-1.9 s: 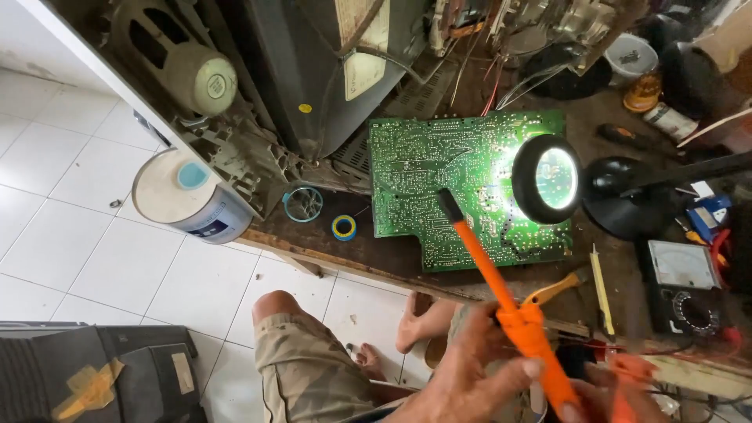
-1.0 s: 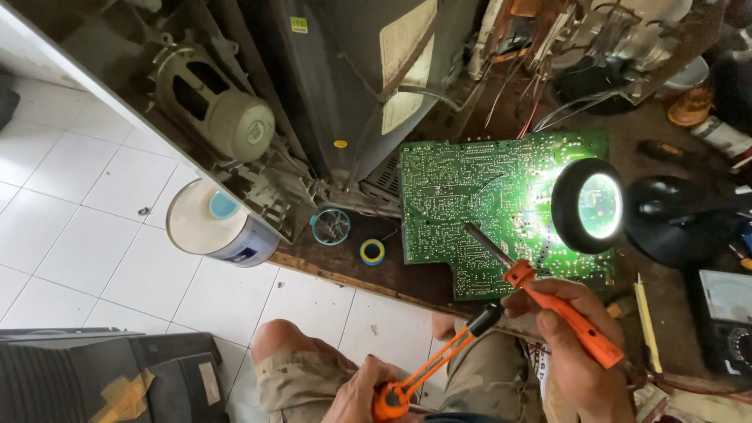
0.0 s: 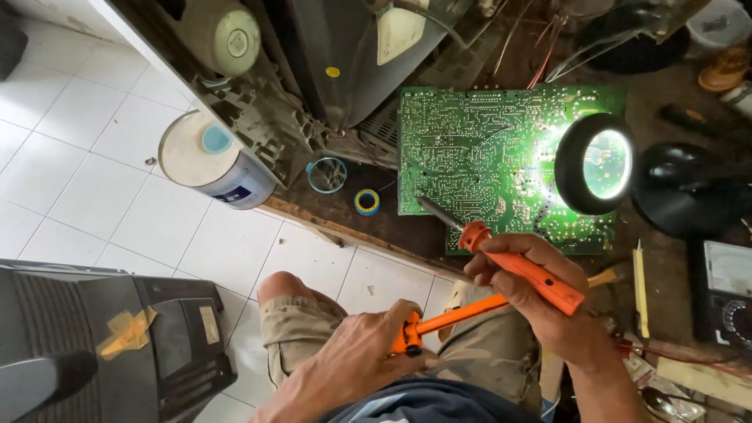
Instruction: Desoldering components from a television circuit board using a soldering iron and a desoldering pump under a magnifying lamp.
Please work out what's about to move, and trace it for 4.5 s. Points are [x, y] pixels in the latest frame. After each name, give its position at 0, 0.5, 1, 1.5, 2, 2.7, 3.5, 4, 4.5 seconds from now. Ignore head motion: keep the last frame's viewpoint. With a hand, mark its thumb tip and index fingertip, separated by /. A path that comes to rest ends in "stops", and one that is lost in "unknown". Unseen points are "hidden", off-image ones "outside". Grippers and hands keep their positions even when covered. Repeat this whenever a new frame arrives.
orange soldering iron: [493, 250] [463, 267] [461, 246] [513, 182] [511, 182] [505, 182] [505, 183] [509, 185] [511, 186]
orange desoldering pump: [411, 331] [426, 366] [413, 348] [352, 326] [354, 290] [397, 86] [426, 70] [429, 71] [338, 235]
left hand: [437, 365]/[412, 324] [466, 394]/[433, 339] [461, 377]/[427, 320] [360, 329]/[367, 327] [361, 287]/[370, 278] [412, 99]/[407, 58] [438, 75]/[429, 42] [440, 90]/[439, 50] [373, 222]/[356, 222]
right hand: [503, 280]/[486, 251] [458, 296]/[449, 268] [459, 269]/[451, 235] [517, 186]/[516, 176] [513, 185]/[513, 175] [508, 188]/[510, 176] [511, 190]/[511, 179] [513, 191]/[514, 180] [519, 191]/[517, 180]

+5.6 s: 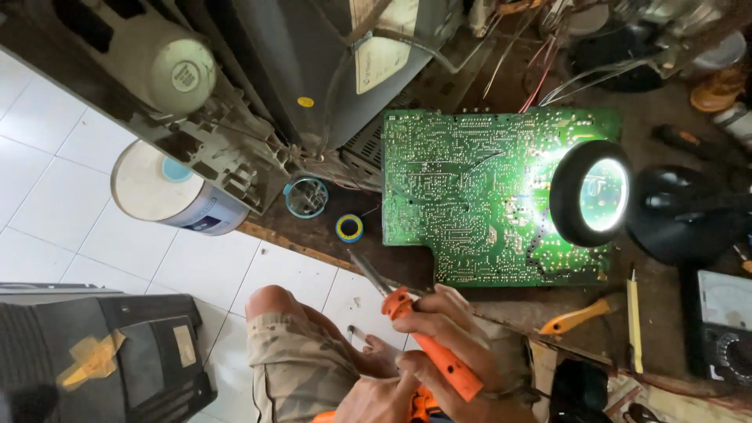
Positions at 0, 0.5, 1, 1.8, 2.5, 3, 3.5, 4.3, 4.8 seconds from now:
orange soldering iron: [411, 322] [507, 212] [504, 211] [500, 207] [501, 208] [520, 207] [497, 236] [536, 213] [416, 287]
orange desoldering pump: [414, 407] [368, 351] [346, 320] [382, 129] [415, 104] [360, 123] [386, 352] [367, 326] [417, 370]
left hand: [438, 409]/[414, 376] [396, 367]/[384, 338] [357, 324]/[364, 299] [398, 148]/[392, 91] [433, 118]/[413, 56] [381, 150]/[376, 85] [416, 369]/[386, 341] [397, 337]/[376, 315] [463, 390]/[425, 340]
right hand: [406, 354]/[401, 320] [513, 225]/[508, 213] [513, 215]/[509, 204] [508, 214]/[505, 201] [509, 213]/[506, 201] [527, 212]/[524, 199] [511, 256]/[504, 228] [543, 227]/[537, 204] [418, 304]/[412, 279]

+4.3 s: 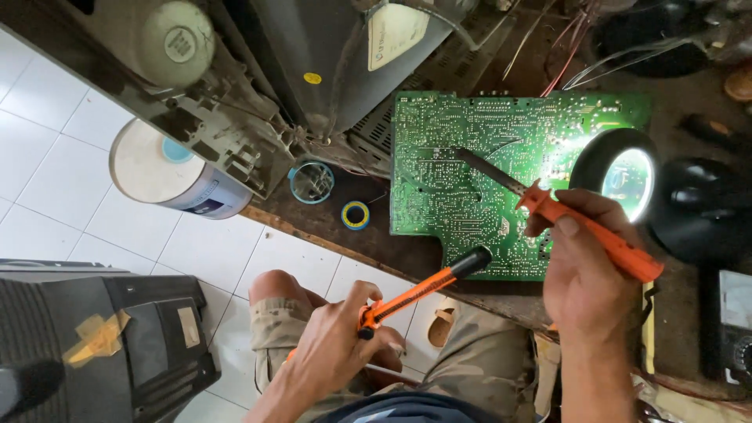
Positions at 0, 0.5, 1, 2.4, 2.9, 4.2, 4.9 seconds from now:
orange soldering iron: [552, 210] [423, 284] [514, 206] [507, 206] [506, 205] [518, 206] [508, 205]
orange desoldering pump: [370, 320] [420, 366] [360, 313] [339, 232] [346, 227] [385, 99] [419, 86]
left hand: [400, 332]/[380, 309] [466, 389]/[429, 336] [385, 321]/[379, 304] [337, 249]/[359, 203] [344, 248]/[366, 198] [385, 114]/[397, 52] [424, 97]/[423, 40]
right hand: [560, 225]/[554, 200] [425, 301]/[418, 275] [514, 220]/[518, 201] [506, 215]/[509, 198] [504, 212]/[509, 197] [518, 213]/[521, 197] [511, 212]/[512, 197]

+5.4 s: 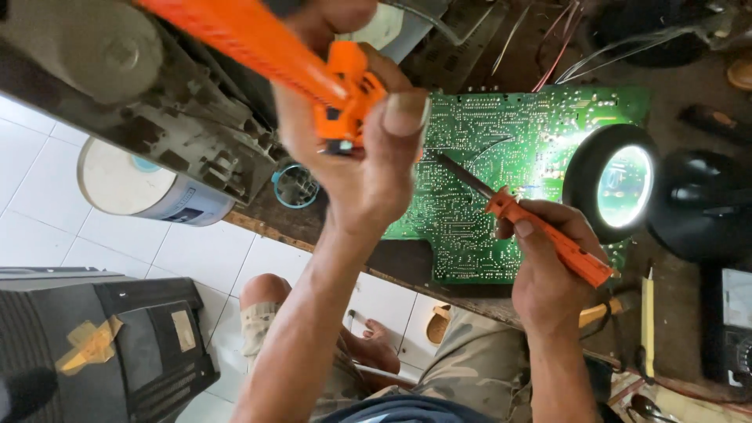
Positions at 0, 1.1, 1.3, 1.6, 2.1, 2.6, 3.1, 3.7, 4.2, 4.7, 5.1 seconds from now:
orange soldering iron: [517, 215] [494, 216] [493, 218] [490, 217] [497, 216] [499, 214] stops
orange desoldering pump: [344, 100] [358, 238] stops
left hand: [407, 95]/[367, 29] [390, 236]/[376, 219] [390, 236]/[377, 220] [390, 237]/[376, 220] [390, 237]/[375, 221] [390, 238]/[375, 222] [390, 237]/[375, 222] [389, 239]/[374, 223] [390, 239]/[373, 223] [387, 237]/[378, 230] [386, 237]/[379, 224]
right hand: [521, 219]/[520, 203] [487, 222]/[498, 208] [484, 225]/[496, 211] [482, 225]/[493, 210] [492, 218]/[502, 207] [491, 219]/[503, 204] [494, 217]/[506, 201] [496, 220]/[507, 202] [494, 220]/[505, 203] [502, 224]/[511, 204] [500, 223]/[510, 203]

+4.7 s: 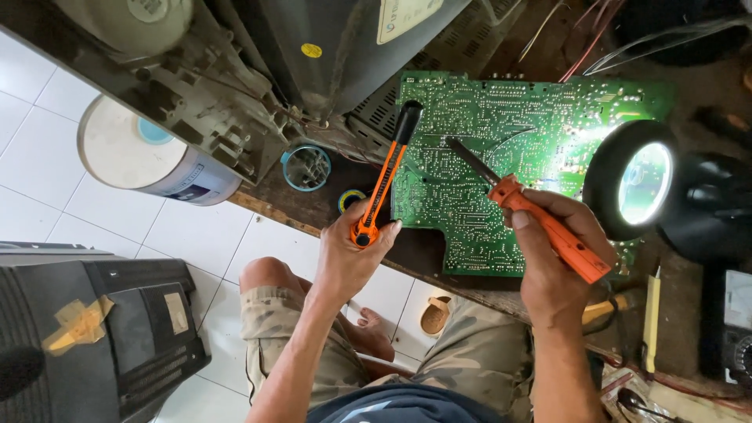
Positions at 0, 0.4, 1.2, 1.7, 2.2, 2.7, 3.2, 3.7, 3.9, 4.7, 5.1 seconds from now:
orange soldering iron: [523, 206] [520, 206] [520, 205] [522, 203] [522, 204] [532, 208] [536, 245] [458, 292] [540, 246] [457, 271] [546, 198]
orange desoldering pump: [365, 228] [365, 228] [364, 229] [364, 230] [365, 230] [364, 229] [402, 355] [427, 396] [411, 363] [423, 368] [333, 242]
left hand: [397, 225]/[387, 219] [397, 225]/[388, 213] [397, 225]/[388, 217] [397, 225]/[388, 214] [397, 226]/[387, 216] [397, 226]/[387, 214] [423, 360]/[411, 317] outside/[446, 348] [452, 405]/[418, 336] [475, 402]/[436, 327] [360, 244]/[366, 216]
right hand: [520, 215]/[529, 195] [518, 215]/[528, 195] [519, 215]/[528, 195] [521, 210]/[529, 192] [520, 210]/[529, 191] [529, 214]/[534, 196] [544, 278]/[540, 235] [449, 313]/[457, 277] [522, 265]/[519, 240] [443, 293]/[444, 262] [550, 204]/[550, 187]

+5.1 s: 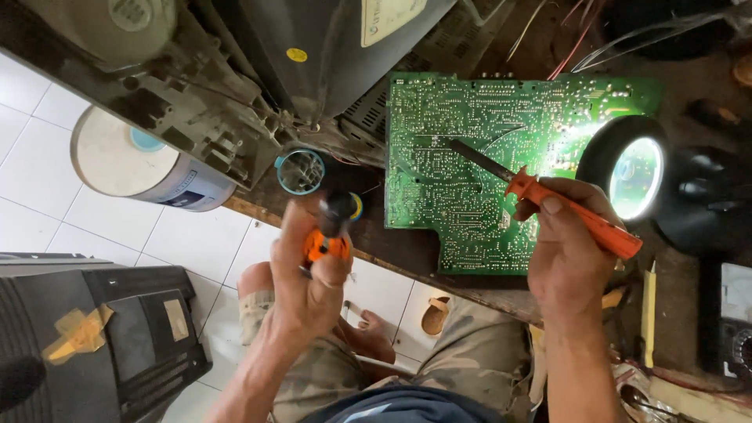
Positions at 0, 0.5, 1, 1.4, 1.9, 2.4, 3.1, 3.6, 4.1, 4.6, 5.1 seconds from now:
orange soldering iron: [539, 195] [525, 189] [523, 188] [524, 189] [526, 189] [525, 188] [527, 191] stops
orange desoldering pump: [328, 243] [359, 115] [399, 65] [411, 60] [421, 57] [438, 75] [355, 245] [265, 321] [270, 330] stops
left hand: [354, 244]/[360, 217] [340, 144]/[378, 60] [403, 84]/[404, 10] [416, 74]/[417, 12] [435, 68]/outside [452, 85]/[444, 44] [388, 255]/[366, 209] [294, 309]/[276, 305] [289, 323]/[273, 332] stops
right hand: [543, 201]/[543, 185] [532, 194]/[531, 178] [530, 194]/[526, 180] [532, 193]/[528, 178] [532, 193]/[528, 178] [533, 194]/[528, 179] [533, 196]/[529, 182] stops

